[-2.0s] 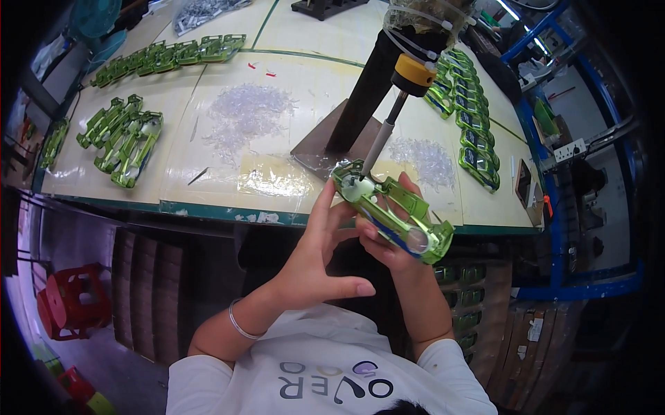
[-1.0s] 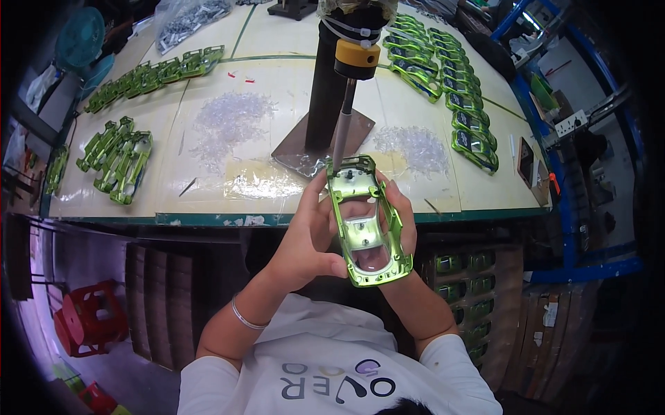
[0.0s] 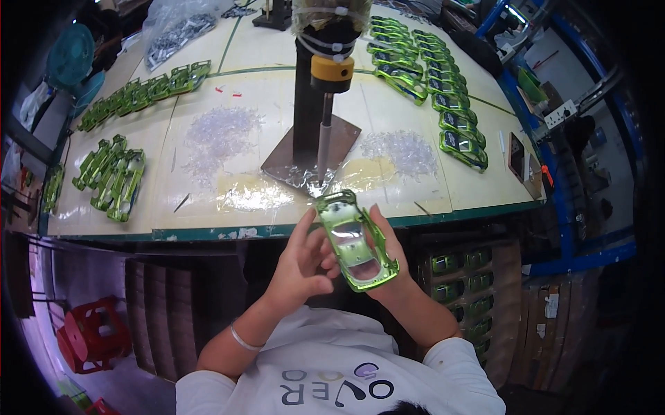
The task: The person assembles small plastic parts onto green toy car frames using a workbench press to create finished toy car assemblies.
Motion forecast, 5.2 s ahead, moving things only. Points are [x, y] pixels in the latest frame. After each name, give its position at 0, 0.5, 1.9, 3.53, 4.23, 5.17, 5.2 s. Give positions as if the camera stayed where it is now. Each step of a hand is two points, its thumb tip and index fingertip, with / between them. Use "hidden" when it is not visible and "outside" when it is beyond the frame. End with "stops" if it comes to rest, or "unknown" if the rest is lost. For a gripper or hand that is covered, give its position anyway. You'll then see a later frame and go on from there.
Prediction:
green toy car frame: [355, 241] [396, 102] hidden [404, 59] stops
green toy car frame: [127, 186] [127, 186] [201, 236] [280, 299] [298, 298] [327, 281] [327, 281]
small clear plastic part: hidden hidden hidden hidden [226, 198] [307, 280] [307, 280]
left hand: [331, 286]/[313, 210] [292, 287]/[300, 249] [211, 231]/[219, 237] [233, 187]/[236, 172] [221, 214]/[221, 204] [301, 299]/[303, 278] [301, 298]/[303, 278]
right hand: [383, 206]/[338, 214] [398, 112]/[396, 91] [315, 294]/[321, 224] [274, 326]/[272, 282] [285, 321]/[291, 276] [326, 302]/[333, 253] [327, 302]/[334, 253]

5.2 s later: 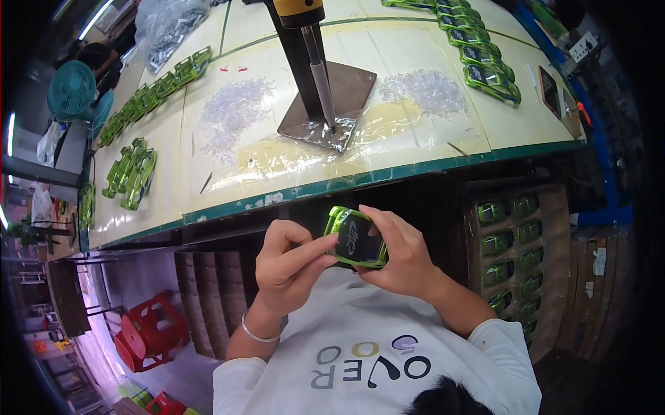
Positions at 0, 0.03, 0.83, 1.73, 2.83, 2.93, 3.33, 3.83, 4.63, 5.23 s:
green toy car frame: [355, 238] [355, 238] [347, 243] [347, 246] [362, 241] [362, 242] [355, 242] [356, 228] [374, 203] [378, 184]
small clear plastic part: hidden hidden hidden [394, 93] [361, 204] [360, 205] hidden hidden hidden hidden
left hand: [334, 260]/[331, 237] [334, 260]/[331, 237] [295, 224]/[320, 220] [304, 226]/[329, 230] [343, 236]/[360, 228] [345, 238]/[360, 230] [338, 229]/[357, 216] [360, 262]/[336, 196] [374, 240]/[341, 156] [371, 213]/[338, 132]
right hand: [365, 262]/[364, 207] [365, 262]/[364, 207] [365, 212]/[369, 180] [403, 98]/[398, 90] [377, 217]/[368, 209] [378, 218]/[369, 209] [363, 254]/[362, 201] [350, 261]/[340, 239] [389, 170]/[356, 155] [402, 140]/[335, 150]

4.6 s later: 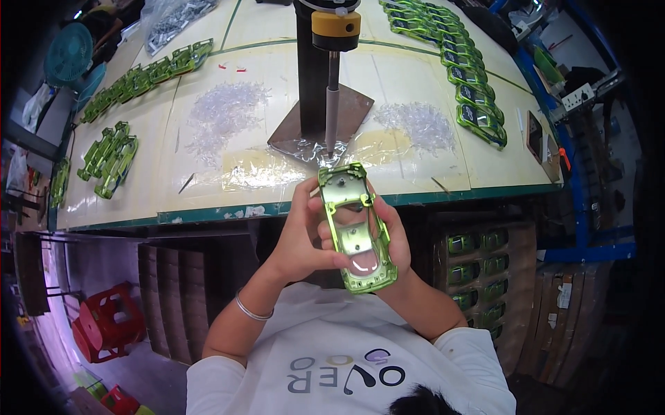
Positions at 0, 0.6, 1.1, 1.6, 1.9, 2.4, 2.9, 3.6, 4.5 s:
green toy car frame: [355, 228] [363, 210] [364, 212] [370, 208] [370, 206] [359, 204] [374, 184] [373, 183] [436, 64]
left hand: [354, 265]/[328, 177] [357, 240]/[329, 153] [350, 229]/[336, 157] [349, 207]/[336, 159] [346, 202]/[335, 159] [353, 218]/[322, 159] [371, 283]/[308, 167] [374, 295]/[311, 168] outside
right hand: [375, 198]/[342, 178] [393, 171]/[326, 172] [410, 176]/[335, 174] [420, 170]/[345, 181] [419, 169]/[344, 179] [397, 163]/[347, 159] [393, 145]/[347, 157] [397, 142]/[345, 161] [434, 69]/[438, 51]

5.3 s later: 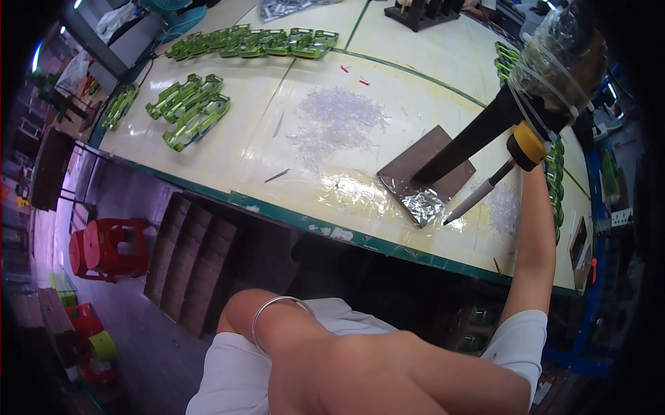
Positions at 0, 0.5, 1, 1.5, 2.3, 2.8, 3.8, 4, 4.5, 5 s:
green toy car frame: [198, 123] [198, 123] [321, 219] [362, 302] [365, 305] [385, 306] [414, 302] stops
small clear plastic part: hidden hidden hidden hidden [312, 154] [322, 226] [393, 289] [393, 289] [394, 288] hidden
right hand: [512, 118]/[512, 109] [527, 161]/[529, 148] [344, 297]/[372, 240] [352, 314]/[353, 264] [352, 314]/[354, 272] [369, 318]/[369, 268] [382, 311]/[420, 265] stops

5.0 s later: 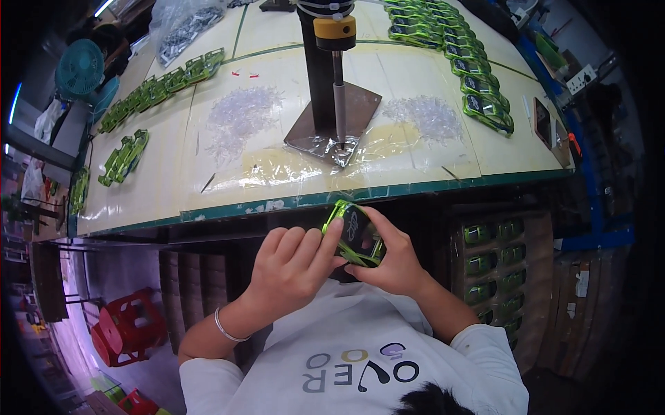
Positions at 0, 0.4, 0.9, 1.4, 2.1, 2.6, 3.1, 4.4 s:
green toy car frame: [354, 233] [350, 237] [357, 255] [356, 257] [355, 261] [354, 258] [359, 254] [351, 244]
small clear plastic part: hidden hidden hidden [408, 127] [428, 137] [422, 143] [360, 221] hidden
left hand: [335, 255]/[336, 222] [332, 252]/[330, 225] [322, 235]/[344, 230] unknown
right hand: [351, 266]/[359, 206] [350, 266]/[356, 210] [400, 179]/[400, 163] [411, 131]/[409, 126] [436, 144]/[429, 138] [431, 150]/[423, 143] [377, 236]/[370, 227] [343, 273]/[339, 250]

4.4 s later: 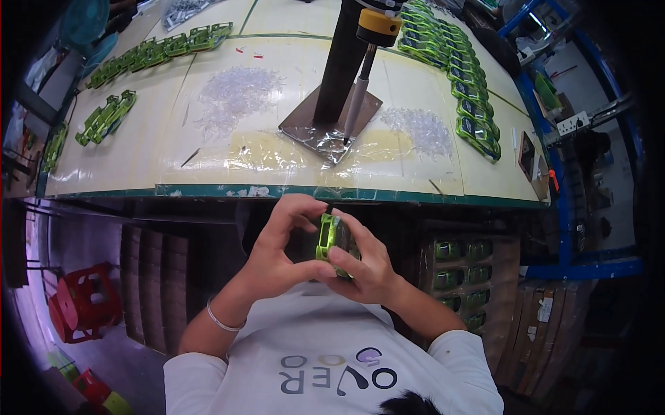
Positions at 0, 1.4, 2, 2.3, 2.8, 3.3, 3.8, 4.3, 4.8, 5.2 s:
green toy car frame: [335, 243] [368, 198] [371, 197] [376, 195] [378, 195] [376, 185] [383, 179] [387, 175] [388, 176] [371, 192]
left hand: [330, 263]/[321, 210] [363, 232]/[336, 138] [366, 223]/[338, 140] [369, 216]/[337, 144] [376, 207]/[335, 146] [365, 233]/[319, 155] unknown
right hand: [320, 272]/[324, 247] [400, 169]/[341, 157] [397, 170]/[351, 150] [411, 163]/[340, 154] [414, 166]/[359, 156] [391, 152]/[350, 153] [394, 146]/[347, 153] [394, 144]/[348, 154] [395, 142]/[347, 153] [381, 158]/[338, 170]

